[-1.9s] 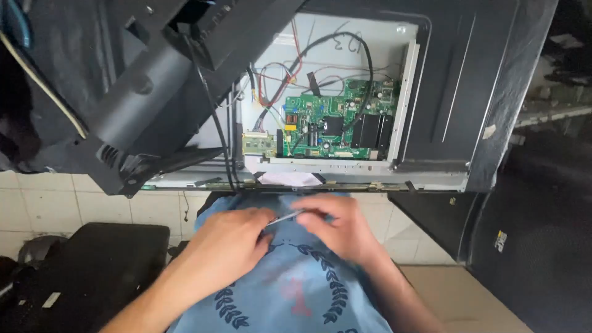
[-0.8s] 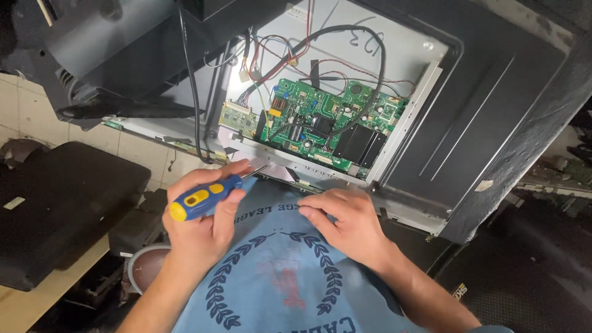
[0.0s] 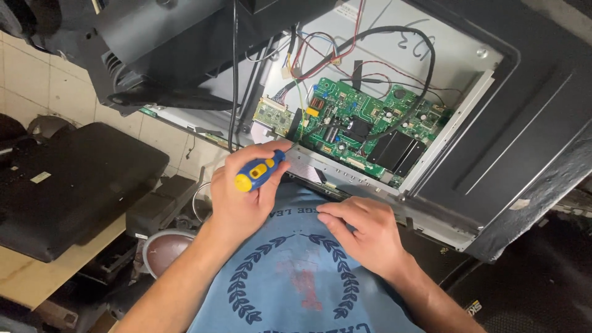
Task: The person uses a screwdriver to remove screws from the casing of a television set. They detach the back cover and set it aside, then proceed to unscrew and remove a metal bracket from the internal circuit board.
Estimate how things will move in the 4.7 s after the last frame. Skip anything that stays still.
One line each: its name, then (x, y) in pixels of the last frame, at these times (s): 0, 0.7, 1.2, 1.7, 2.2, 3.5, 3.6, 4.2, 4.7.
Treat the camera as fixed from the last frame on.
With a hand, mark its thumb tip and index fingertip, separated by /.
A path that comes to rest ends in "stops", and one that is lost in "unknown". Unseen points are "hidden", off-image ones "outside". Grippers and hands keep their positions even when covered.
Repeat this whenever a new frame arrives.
blue and yellow screwdriver: (264, 169) (293, 174) (296, 181) (288, 167) (306, 160) hidden hidden hidden hidden
left hand: (287, 162)/(272, 153) (292, 172)/(304, 159) (293, 170)/(284, 171) (288, 189)/(284, 168) (253, 179)/(292, 169) (265, 157)/(286, 157) (283, 146)/(288, 163) (286, 140)/(288, 161) (267, 148)/(266, 162)
right hand: (325, 214)/(320, 211) (319, 210)/(317, 204) (296, 168)/(285, 159) (273, 166)/(276, 147) (307, 156)/(295, 137) (313, 145)/(318, 159) (306, 150)/(311, 159) (302, 161)/(313, 153) (313, 150)/(319, 136)

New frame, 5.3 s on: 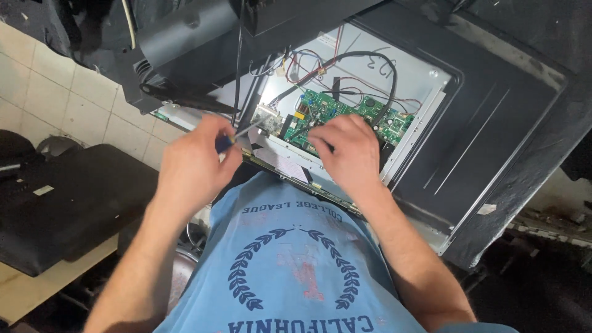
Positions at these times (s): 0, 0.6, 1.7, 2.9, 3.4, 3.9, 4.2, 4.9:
blue and yellow screwdriver: (231, 140) (212, 161) (105, 83) hidden hidden hidden hidden (126, 64)
black plastic TV back cover: (227, 32) (227, 32) (227, 32) outside outside (161, 23) (185, 53) (254, 208)
left hand: (237, 149)/(230, 136) (212, 167)/(204, 159) (84, 82)/(84, 61) (203, 78)/(174, 16) (177, 84)/(125, 17) (164, 161)/(98, 111) (163, 175)/(108, 135) (99, 180)/(112, 171)
right hand: (311, 135)/(309, 135) (294, 138)/(305, 140) unknown

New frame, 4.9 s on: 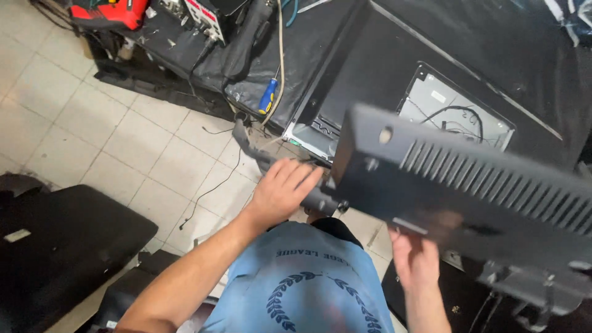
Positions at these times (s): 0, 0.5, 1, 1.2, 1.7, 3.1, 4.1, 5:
black plastic TV back cover: (458, 199) (409, 252) (398, 272) (402, 280) (406, 286) (394, 280) (392, 281) (377, 287)
left hand: (300, 180)/(319, 171) (292, 199)/(307, 194) (305, 184)/(301, 161) (291, 145)/(289, 140) (296, 119)/(289, 118) (294, 137)/(297, 145) (289, 143)/(289, 149) (261, 136)/(251, 133)
right hand: (419, 222)/(416, 208) (406, 249)/(395, 239) (421, 262)/(409, 245) (420, 266)/(409, 244) (415, 266)/(408, 242) (412, 257)/(407, 232) (417, 258)/(415, 232) (394, 275)/(394, 250)

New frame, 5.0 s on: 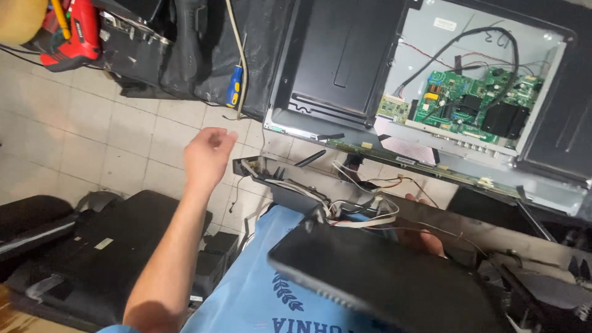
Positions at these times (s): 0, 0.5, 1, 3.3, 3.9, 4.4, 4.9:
black plastic TV back cover: (398, 264) (372, 285) (238, 224) hidden hidden hidden hidden
black sleeved board cable: (492, 29) (492, 29) (492, 29) (492, 29) (492, 29) (492, 29) (479, 15)
left hand: (236, 136)/(228, 134) (226, 208)/(228, 212) (266, 286)/(230, 313) unknown
right hand: (416, 249)/(415, 221) (392, 262)/(393, 222) (303, 209)/(297, 196) (292, 190)/(305, 189) (377, 158)/(375, 157) (510, 77)/(513, 99) (500, 79)/(499, 79)

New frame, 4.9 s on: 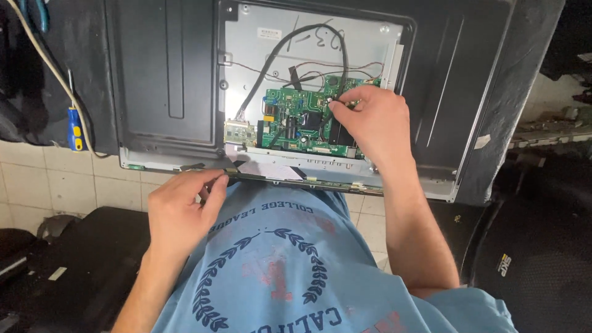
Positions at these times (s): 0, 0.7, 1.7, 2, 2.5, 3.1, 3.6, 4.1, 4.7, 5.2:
black sleeved board cable: (322, 26) (313, 14) (320, 49) (319, 20) (325, 28) (317, 34) (297, 34) (273, 34) stops
left hand: (224, 177)/(221, 176) (227, 173)/(227, 173) (228, 169)/(228, 166) (225, 166)/(223, 165) (232, 170)/(230, 167) (234, 168)/(230, 164) (228, 171)/(225, 162) (97, 145)/(90, 136) (105, 134)/(84, 123) (105, 150)/(82, 141)
right hand: (336, 107)/(343, 102) (326, 112)/(334, 103) (350, 97)/(348, 86) (328, 117)/(329, 90) (314, 137)/(314, 136) (293, 147)/(304, 150) unknown

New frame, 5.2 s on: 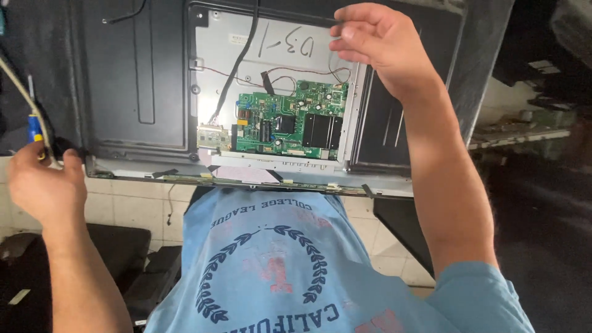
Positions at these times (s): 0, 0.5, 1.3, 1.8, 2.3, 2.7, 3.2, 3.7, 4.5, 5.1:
blue and yellow screwdriver: (35, 125) (31, 122) (18, 131) (8, 134) (174, 140) (170, 139) (175, 141) (196, 156) (223, 135) (309, 159)
left hand: (68, 154)/(41, 145) (62, 143)/(63, 142) (25, 149)/(15, 146) (24, 129)/outside (182, 144)/(158, 129) (179, 142)/(146, 125) (197, 143)/(180, 134) (218, 156)/(199, 143) (242, 139)/(222, 122) (318, 166)/(305, 146)
right hand: (344, 30)/(337, 18) (391, 57)/(390, 48) (398, 91)/(399, 85) (364, 96)/(361, 91) (350, 126)/(349, 119) (355, 121)/(354, 112) (360, 126)/(360, 120) (363, 127)/(363, 118) (367, 139)/(366, 132) (371, 144)/(370, 139)

